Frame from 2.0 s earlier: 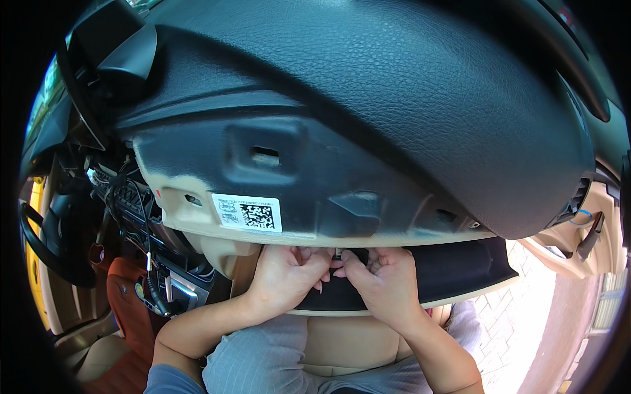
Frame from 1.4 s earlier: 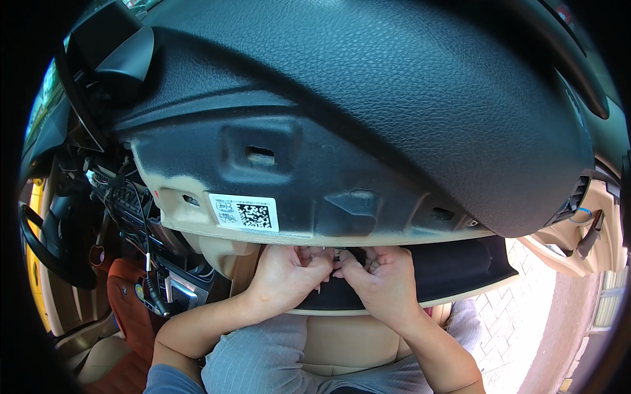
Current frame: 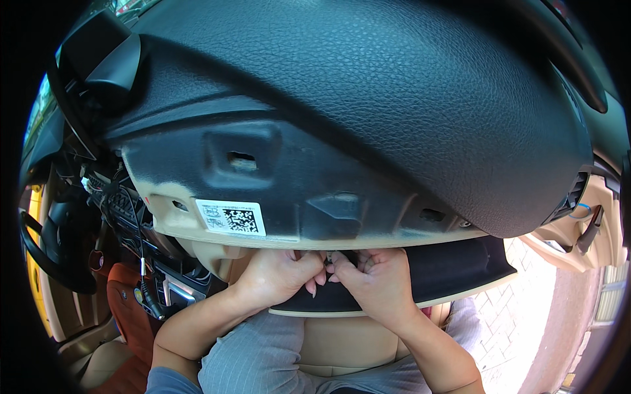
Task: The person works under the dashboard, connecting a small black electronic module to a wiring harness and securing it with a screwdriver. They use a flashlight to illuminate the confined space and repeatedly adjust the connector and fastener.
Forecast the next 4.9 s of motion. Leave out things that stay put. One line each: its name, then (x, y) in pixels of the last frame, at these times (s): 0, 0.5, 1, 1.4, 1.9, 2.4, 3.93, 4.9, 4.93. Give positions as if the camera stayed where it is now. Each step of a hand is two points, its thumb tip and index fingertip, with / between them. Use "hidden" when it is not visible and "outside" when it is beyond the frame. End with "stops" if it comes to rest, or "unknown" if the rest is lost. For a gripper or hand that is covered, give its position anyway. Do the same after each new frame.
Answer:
left hand: (322, 252)/(331, 257) (324, 257)/(327, 260) (324, 255)/(328, 260) (323, 259)/(332, 259) (321, 256)/(329, 259) (319, 260)/(327, 271) (330, 257)/(337, 259) (332, 255)/(334, 267) (332, 255)/(334, 267)

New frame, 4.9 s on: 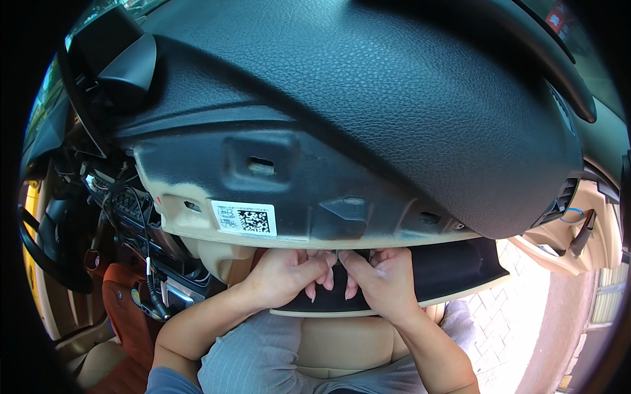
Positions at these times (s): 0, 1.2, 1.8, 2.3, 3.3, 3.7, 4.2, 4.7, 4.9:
small black electronic module: (336, 254) (341, 254) (337, 252) (334, 250) (332, 249) (334, 249) (376, 253) (371, 254) (370, 255)
left hand: (332, 257)/(333, 269) (315, 256)/(324, 246) (313, 261)/(329, 247) (316, 263)/(321, 254) (314, 264)/(320, 250) (317, 267)/(320, 260) (340, 265)/(345, 257) (357, 265)/(360, 239) (358, 265)/(360, 238)
right hand: (342, 252)/(338, 245) (341, 245)/(331, 237) (340, 247)/(328, 237) (338, 249)/(327, 239) (336, 250)/(327, 240) (336, 251)/(326, 241) (383, 253)/(374, 245) (379, 255)/(368, 248) (378, 255)/(367, 247)

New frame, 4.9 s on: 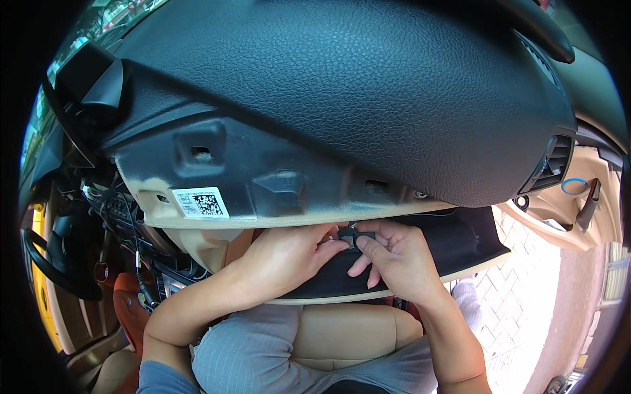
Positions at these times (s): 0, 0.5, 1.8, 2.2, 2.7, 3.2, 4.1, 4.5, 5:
left hand: (340, 250)/(340, 222) (341, 252)/(350, 221) (338, 257)/(349, 241) (336, 256)/(348, 244) (329, 249)/(341, 236) (325, 252)/(340, 238) (327, 251)/(339, 236) (330, 250)/(337, 233) (335, 247)/(337, 237)

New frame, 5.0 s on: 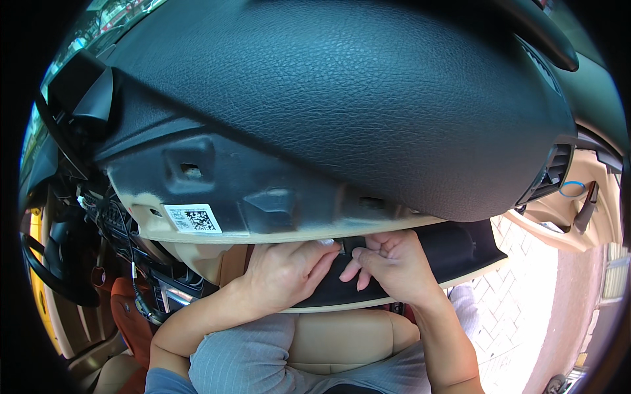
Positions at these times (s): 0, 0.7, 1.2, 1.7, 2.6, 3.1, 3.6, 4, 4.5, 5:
small black electronic module: (351, 244) (351, 243) (351, 242) (351, 243) (350, 243) (350, 243) (347, 245) (341, 243) (332, 237) hidden
left hand: (330, 256)/(332, 246) (327, 252)/(331, 243) (327, 253)/(330, 245) (329, 254)/(330, 245) (324, 254)/(324, 245) (328, 254)/(328, 248) (325, 251)/(326, 232) (332, 254)/(326, 238) (330, 246)/(329, 222) (326, 245)/(333, 222)
right hand: (356, 252)/(340, 234) (356, 250)/(339, 233) (354, 248)/(339, 235) (353, 248)/(338, 233) (352, 249)/(339, 235) (352, 249)/(339, 235) (360, 248)/(343, 236) (368, 231)/(365, 223) (392, 238)/(393, 194) (368, 251)/(386, 193)

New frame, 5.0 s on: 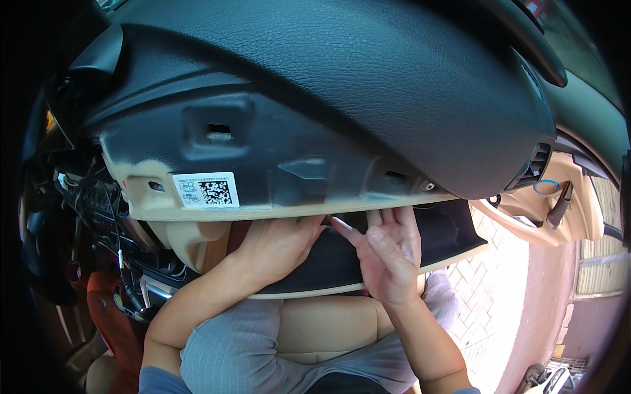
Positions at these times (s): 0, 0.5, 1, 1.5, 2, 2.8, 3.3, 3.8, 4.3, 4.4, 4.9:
small black electronic module: hidden hidden hidden hidden hidden hidden hidden hidden (351, 212) (338, 212) (335, 214)
left hand: (319, 229)/(328, 206) (316, 230)/(326, 208) (316, 229)/(324, 206) (312, 233)/(316, 207) (312, 228)/(320, 204) (315, 225)/(334, 204) (318, 228)/(339, 213) (319, 226)/(336, 211) (324, 221)/(331, 199) (326, 226)/(331, 200) (328, 231)/(324, 210)
right hand: (371, 231)/(384, 177) (363, 233)/(382, 176) (363, 233)/(385, 177) (358, 234)/(381, 175) (358, 233)/(381, 174) (335, 252)/(377, 188) (324, 245)/(368, 195) (328, 243)/(369, 198) (359, 225)/(372, 198) (361, 210)/(357, 200) (350, 214)/(342, 199)

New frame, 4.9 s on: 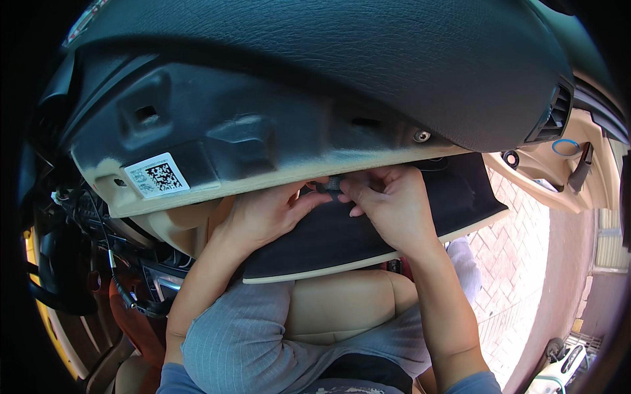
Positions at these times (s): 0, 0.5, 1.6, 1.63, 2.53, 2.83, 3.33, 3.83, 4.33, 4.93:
small black electronic module: (332, 185) (329, 187) (295, 183) (294, 184) (307, 182) (311, 181) (312, 193) (309, 196) (312, 200) (311, 202)
black flashlight with gold rim: hidden hidden (359, 157) (359, 157) (360, 146) (361, 153) (362, 202) (355, 202) stops
small orange-handled screwdriver: (304, 189) hidden (276, 163) (278, 163) (277, 167) hidden hidden hidden hidden hidden
left hand: (326, 204)/(320, 182) (325, 206)/(318, 177) (282, 188)/(287, 166) (280, 184)/(287, 166) (296, 180)/(301, 163) (301, 179)/(313, 156) (288, 210)/(310, 175) (293, 222)/(314, 179) (304, 222)/(315, 184) (305, 223)/(314, 188)
right hand: (348, 183)/(339, 167) (351, 180)/(337, 171) (299, 195)/(300, 173) (296, 195)/(299, 172) (363, 155)/(364, 113) (379, 156)/(386, 129) (386, 209)/(382, 177) (376, 213)/(369, 175) (375, 213)/(369, 172) (380, 209)/(371, 169)

